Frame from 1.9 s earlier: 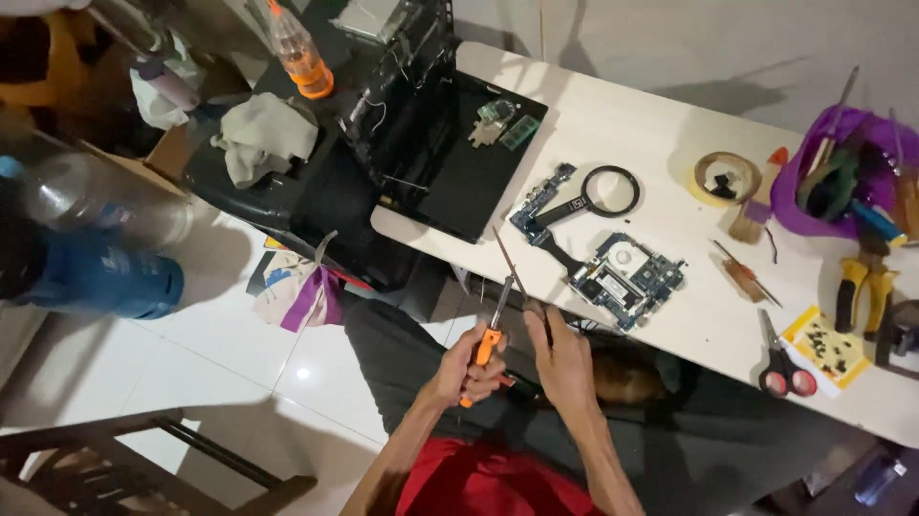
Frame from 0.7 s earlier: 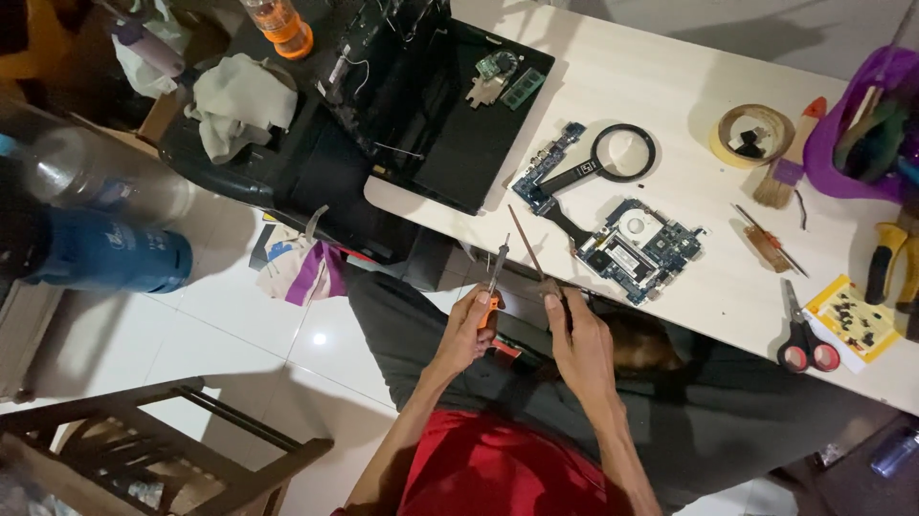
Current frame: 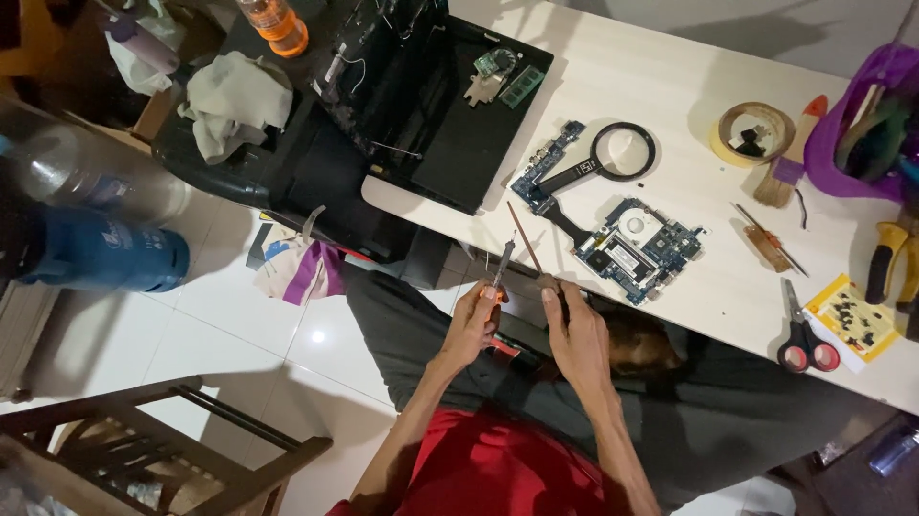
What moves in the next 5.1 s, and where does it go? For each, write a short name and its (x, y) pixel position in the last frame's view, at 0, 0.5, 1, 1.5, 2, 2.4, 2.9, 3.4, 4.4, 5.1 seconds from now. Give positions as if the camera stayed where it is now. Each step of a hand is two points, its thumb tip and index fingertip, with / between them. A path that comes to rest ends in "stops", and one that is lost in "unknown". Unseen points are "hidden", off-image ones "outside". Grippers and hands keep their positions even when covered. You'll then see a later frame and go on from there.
orange-handled soldering iron: (492, 294) (491, 291) (495, 304) (500, 307) (497, 305) (495, 305) (497, 306) (487, 299) (493, 304) (504, 314)
thin metal file with dark handle: (537, 267) (531, 267) (533, 261) (539, 257) (537, 256) (558, 270) (538, 267) (531, 266) (538, 256) (538, 262)
left hand: (489, 286)/(505, 301) (491, 283)/(501, 304) (497, 298)/(508, 322) (503, 303)/(514, 322) (502, 300)/(509, 307) (500, 304)/(509, 319) (504, 311)/(505, 308) (493, 303)/(495, 303) (488, 302)/(503, 323) (493, 301)/(516, 328)

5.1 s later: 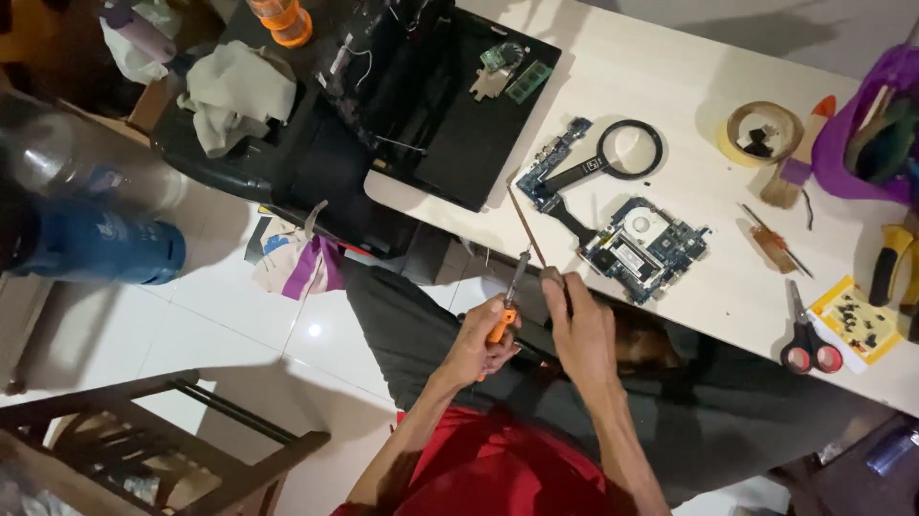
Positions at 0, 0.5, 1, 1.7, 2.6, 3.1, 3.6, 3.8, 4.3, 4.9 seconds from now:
orange-handled soldering iron: (507, 311) (498, 304) (504, 299) (499, 290) (493, 294) (494, 295) (494, 292) stops
thin metal file with dark handle: (541, 259) (576, 277) (569, 276) (549, 269) (543, 272) (546, 274) (543, 268) stops
left hand: (497, 298)/(518, 325) (489, 297)/(515, 313) (504, 294)/(521, 306) (499, 285)/(509, 300) (487, 290)/(504, 305) (492, 293)/(505, 301) (487, 292)/(507, 305) stops
right hand: (546, 285)/(550, 282) (584, 308)/(578, 305) (581, 303)/(568, 298) (561, 298)/(564, 284) (550, 300)/(557, 283) (552, 302)/(563, 288) (555, 299)/(563, 280) (551, 300)/(559, 277) (553, 297)/(560, 276) (553, 293)/(559, 282)

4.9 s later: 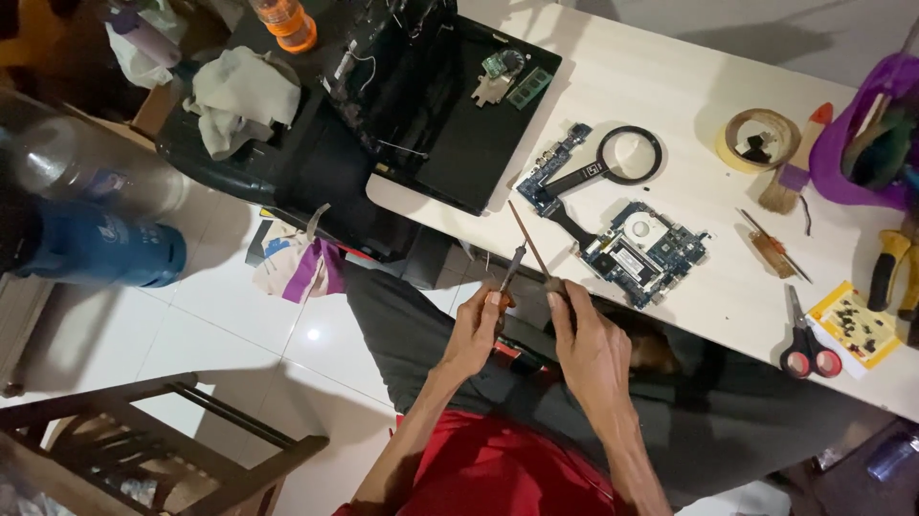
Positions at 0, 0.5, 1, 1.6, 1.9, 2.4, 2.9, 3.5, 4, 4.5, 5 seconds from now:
thin metal file with dark handle: (544, 268) (542, 269) (545, 263) (550, 266) (549, 262) (556, 240) (545, 258) (550, 257) (544, 260) (546, 265) (536, 263)
left hand: (490, 292)/(512, 311) (488, 291)/(509, 310) (487, 285)/(508, 302) (483, 284)/(502, 302) (486, 283)/(496, 302) (483, 283)/(493, 302) (484, 281)/(500, 300) (485, 287)/(503, 305) (488, 290)/(508, 310) (476, 277)/(501, 299) (485, 284)/(504, 309)
right hand: (554, 297)/(560, 286) (556, 298)/(561, 285) (558, 296)/(563, 281) (559, 290)/(567, 279) (557, 286)/(562, 280) (568, 271)/(569, 249) (558, 285)/(552, 249) (563, 285)/(557, 253) (557, 290)/(549, 258) (554, 299)/(549, 272) (547, 286)/(542, 279)

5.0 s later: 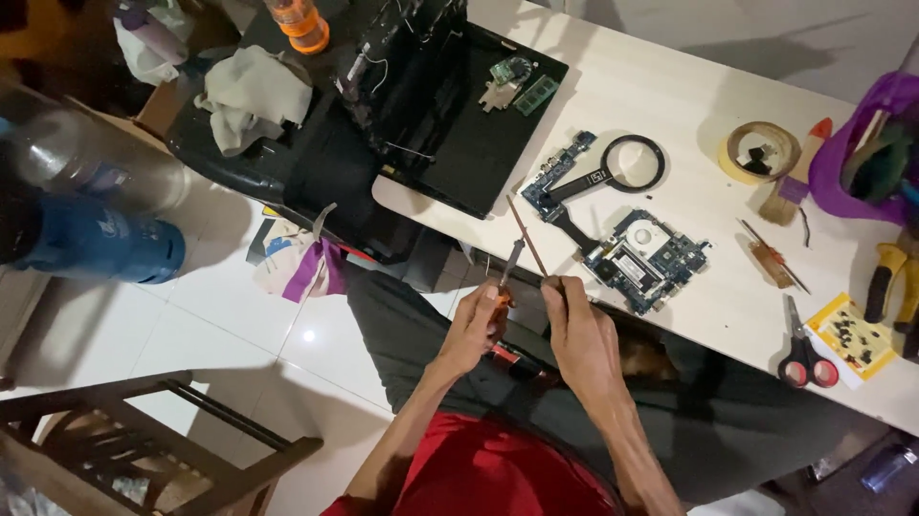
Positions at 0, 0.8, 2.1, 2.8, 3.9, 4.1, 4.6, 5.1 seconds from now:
orange-handled soldering iron: (500, 290) (505, 319) (495, 299) (505, 295) (509, 288) stops
thin metal file with dark handle: (541, 267) (546, 260) (567, 266) (564, 268) (548, 263) (546, 260) (545, 255) (544, 252)
left hand: (489, 287)/(507, 312) (496, 302)/(517, 329) (486, 292)/(502, 310) (504, 289)/(517, 307) (521, 300)/(516, 308) stops
right hand: (552, 290)/(546, 282) (551, 278)/(555, 284) (576, 286)/(571, 296) (566, 288)/(566, 296) (549, 291)/(555, 288) (548, 283)/(556, 284) (549, 278)/(558, 273) (547, 276)/(557, 272)

